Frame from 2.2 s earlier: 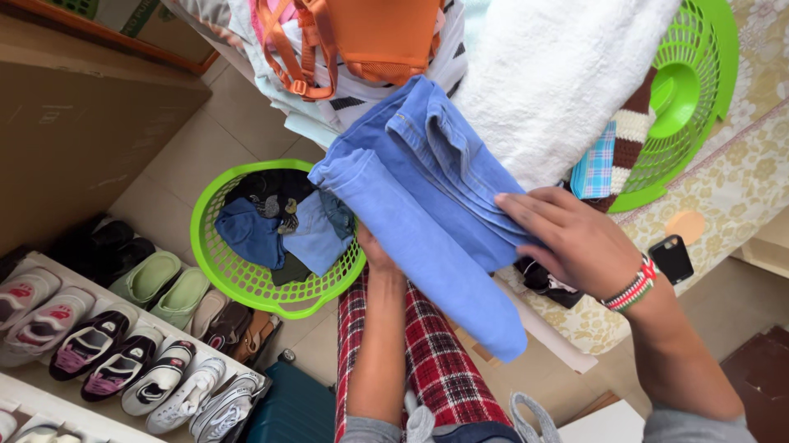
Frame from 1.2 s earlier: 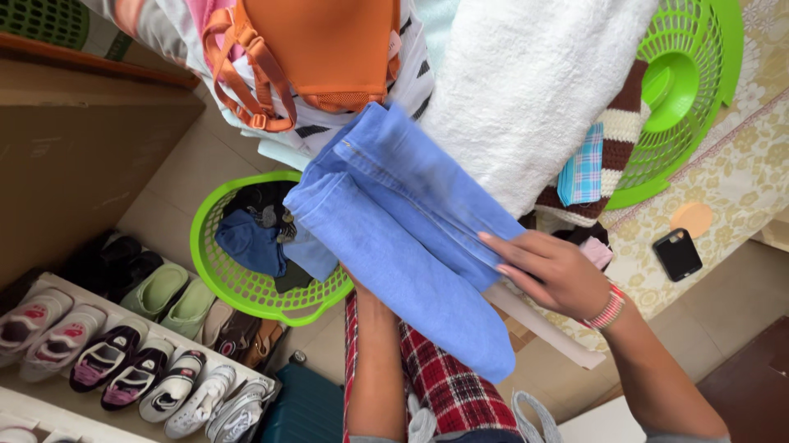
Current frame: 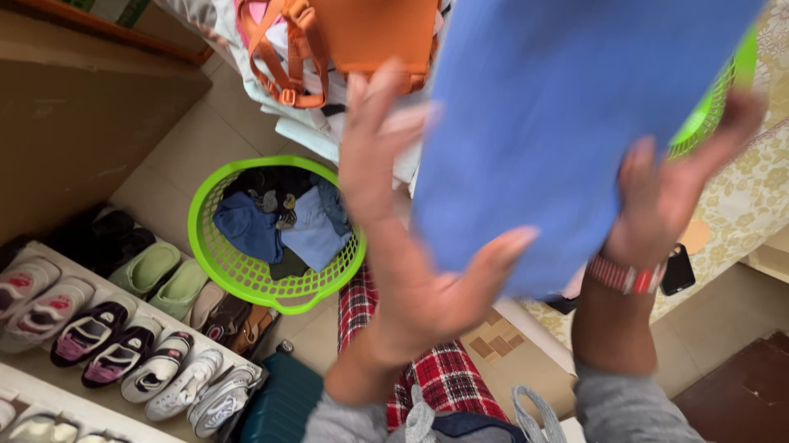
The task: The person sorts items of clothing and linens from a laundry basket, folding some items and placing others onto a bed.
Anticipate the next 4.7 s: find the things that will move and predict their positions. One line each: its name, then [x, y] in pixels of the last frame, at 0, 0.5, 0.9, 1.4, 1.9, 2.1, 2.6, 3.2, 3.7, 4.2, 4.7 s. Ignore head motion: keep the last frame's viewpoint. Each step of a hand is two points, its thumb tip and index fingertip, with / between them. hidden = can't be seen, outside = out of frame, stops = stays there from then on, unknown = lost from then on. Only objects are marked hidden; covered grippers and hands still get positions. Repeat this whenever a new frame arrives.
folded blue jeans: [561, 129] outside stops
small light blue folded denim: [316, 229] [316, 229] [316, 229] [312, 259] [312, 278] [291, 282] [286, 277] [246, 245] [231, 259] stops
dark navy folded garment: [286, 182] [286, 182] [286, 182] [286, 182] [286, 182] [286, 182] [286, 182] [287, 195] [256, 202] [253, 214] [245, 222]
left hand: [514, 224]/[423, 124] [476, 208]/[445, 158] [357, 294]/[334, 273] [288, 303]/[276, 289] [278, 308]/[265, 294] [294, 311]/[274, 283] [306, 303]/[301, 288] [276, 258]/[261, 248] [275, 231]/[266, 210] [263, 233]/[253, 215] [267, 263]/[251, 255]
right hand: [619, 150]/[690, 100] [567, 104]/[599, 58] [359, 284]/[356, 273] [326, 247]/[313, 218] [336, 268]/[333, 266] [336, 295]/[331, 291] [323, 293]/[317, 283] [306, 207]/[321, 179] [294, 222]/[294, 198] [298, 237]/[302, 224] [293, 257]/[293, 234]

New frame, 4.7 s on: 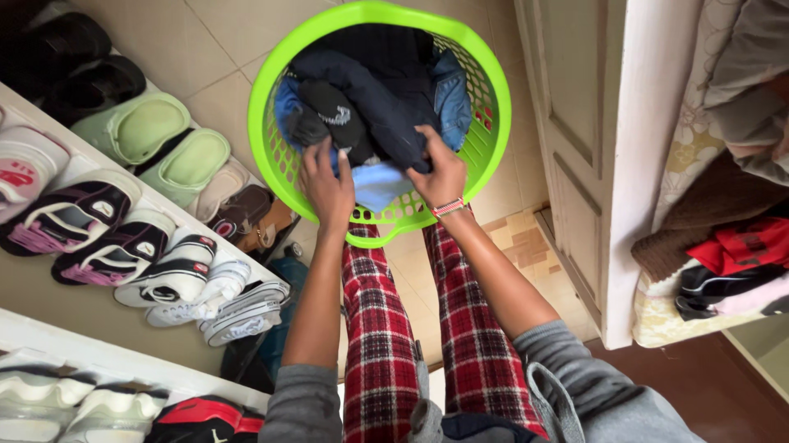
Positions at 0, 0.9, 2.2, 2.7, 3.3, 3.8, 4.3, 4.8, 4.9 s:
dark navy folded garment: [382, 98] [387, 110] [455, 280] [577, 259] [647, 362] [687, 369] [738, 323] [787, 254] outside
left hand: [346, 156]/[322, 138] [368, 165]/[342, 130] [333, 298]/[360, 259] [462, 366]/[507, 308] outside outside outside outside outside
right hand: [406, 166]/[421, 132] [444, 186]/[441, 150] outside/[559, 395] outside/[743, 435] outside outside outside outside outside

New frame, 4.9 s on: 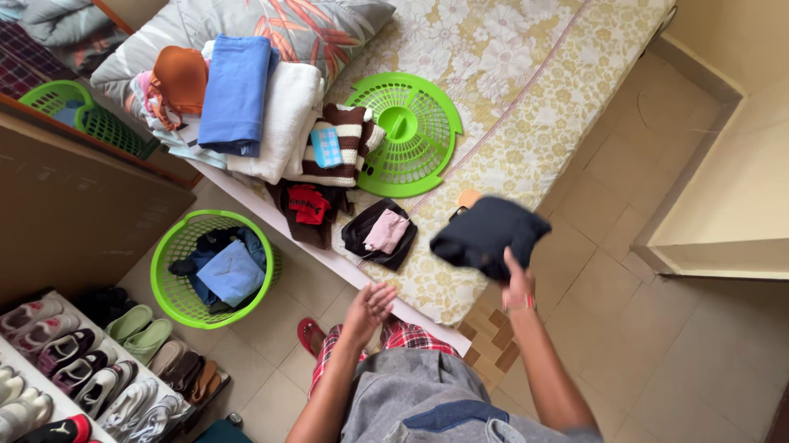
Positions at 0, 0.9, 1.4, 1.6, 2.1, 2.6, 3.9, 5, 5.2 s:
folded blue jeans: [235, 95] [235, 95] [235, 95] [235, 95] [235, 95] [219, 127] [206, 196] [222, 317] [238, 315]
dark navy folded garment: [489, 236] [502, 154] stops
left hand: [369, 286]/[387, 284] [359, 264]/[373, 262] [292, 263]/[308, 258] [255, 265]/[270, 260] [176, 263]/[190, 259] [158, 251]/[171, 247] [140, 255]/[163, 250] [181, 320]/[185, 322] [198, 307]/[196, 315]
right hand: [507, 249]/[508, 244] [446, 246]/[440, 250] [395, 246]/[390, 248] [359, 233]/[354, 236] [259, 193]/[261, 195] [220, 145]/[238, 164] [188, 199]/[201, 189] [205, 295]/[210, 289] [233, 294]/[230, 287]

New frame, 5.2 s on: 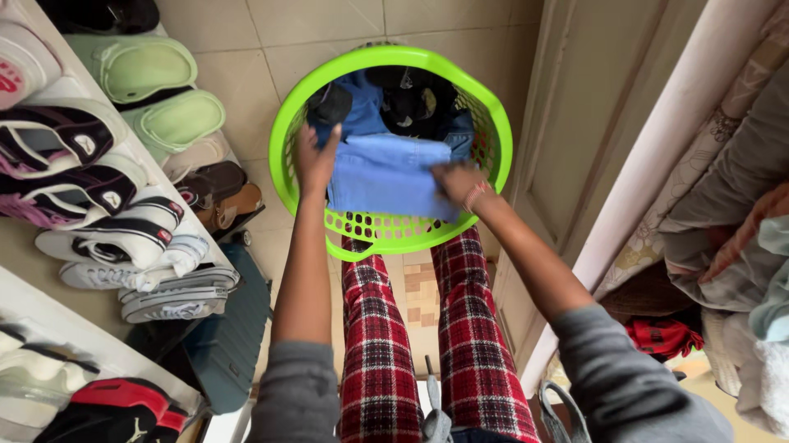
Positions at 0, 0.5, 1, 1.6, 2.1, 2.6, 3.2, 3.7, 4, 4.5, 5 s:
folded blue jeans: [388, 187] [409, 156] [409, 156] [409, 156] [409, 156] [409, 156] [409, 156] [409, 156] [409, 156] [417, 184] [437, 207]
bunch of dark socks: [407, 101] [406, 95] [396, 80] [441, 195] [494, 317] [644, 404] [732, 389] [702, 375] stops
left hand: [338, 130]/[312, 121] [340, 106]/[321, 105] [318, 128]/[327, 120] [347, 203]/[380, 172] [416, 310]/[451, 275] [642, 404]/[645, 360] [773, 436]/[765, 402] [642, 342]/[639, 324] [463, 255]/[455, 238] [393, 212]/[399, 212] [374, 217]/[378, 210]
right hand: [437, 198]/[431, 172] [399, 109]/[439, 72] [406, 88]/[424, 54] [477, 192]/[461, 185] [521, 346]/[542, 302] outside/[704, 410] [752, 403]/[756, 402] [738, 377]/[752, 381] [514, 300]/[525, 266] [435, 200]/[441, 156] [467, 223]/[458, 207]

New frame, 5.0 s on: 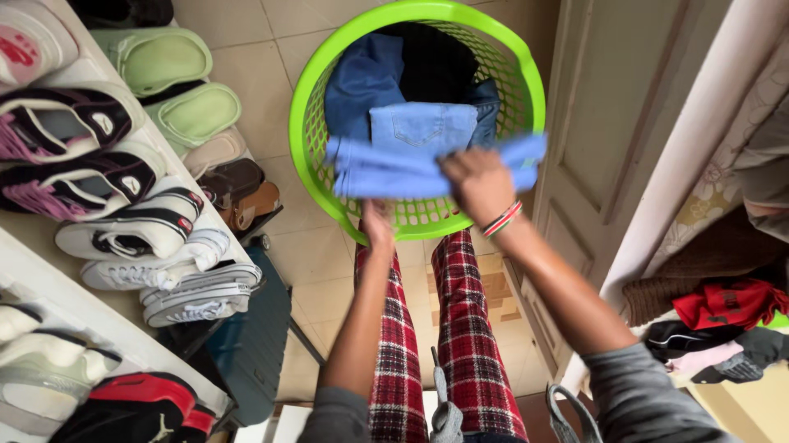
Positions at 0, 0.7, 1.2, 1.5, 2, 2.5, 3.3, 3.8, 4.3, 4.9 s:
folded blue jeans: [425, 170] [421, 84] [423, 80] [417, 68] [411, 20] stops
folded white towel: outside outside outside outside outside outside outside outside [672, 360] [478, 146]
left hand: [361, 189]/[368, 183] [410, 77]/[407, 40] [410, 64]/[415, 38] [396, 67]/[417, 44] [436, 138]/[431, 100] outside outside outside [701, 362]/[696, 353] [311, 190]/[328, 144]
right hand: [453, 175]/[440, 156] [421, 86]/[436, 53] [421, 104]/[426, 64] [420, 94]/[422, 55] [464, 166]/[457, 150] outside outside outside [695, 410]/[738, 369] [505, 209]/[513, 172]

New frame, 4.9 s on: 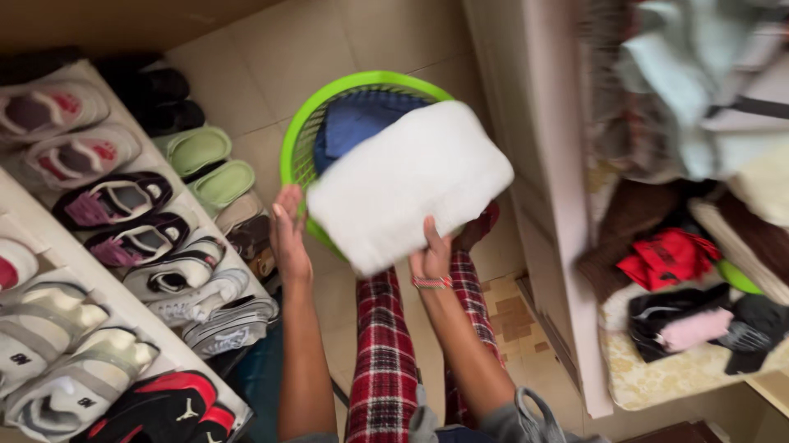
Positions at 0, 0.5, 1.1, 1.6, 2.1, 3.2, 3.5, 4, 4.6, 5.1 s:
folded white towel: [411, 185] [371, 136] [384, 148] [375, 133] stops
orange bra and striped garments bundle: [752, 98] [752, 98] [752, 98] [752, 98] outside [413, 197] [406, 201] [408, 189] [438, 186] [438, 186]
cream floral folded cloth: [762, 191] [762, 191] [762, 191] [762, 191] [762, 191] [762, 191] [762, 191] [762, 191] outside [403, 252]
left hand: [280, 211]/[297, 189] [352, 195]/[323, 166] [363, 190]/[352, 153] [504, 227]/[487, 181] outside [387, 215]/[387, 204] [384, 216]/[371, 194] [403, 192]/[374, 169] [564, 234]/[561, 203] [388, 260]/[371, 236]
right hand: [427, 220]/[438, 198] [380, 173]/[391, 157] [386, 175]/[394, 144] outside unknown

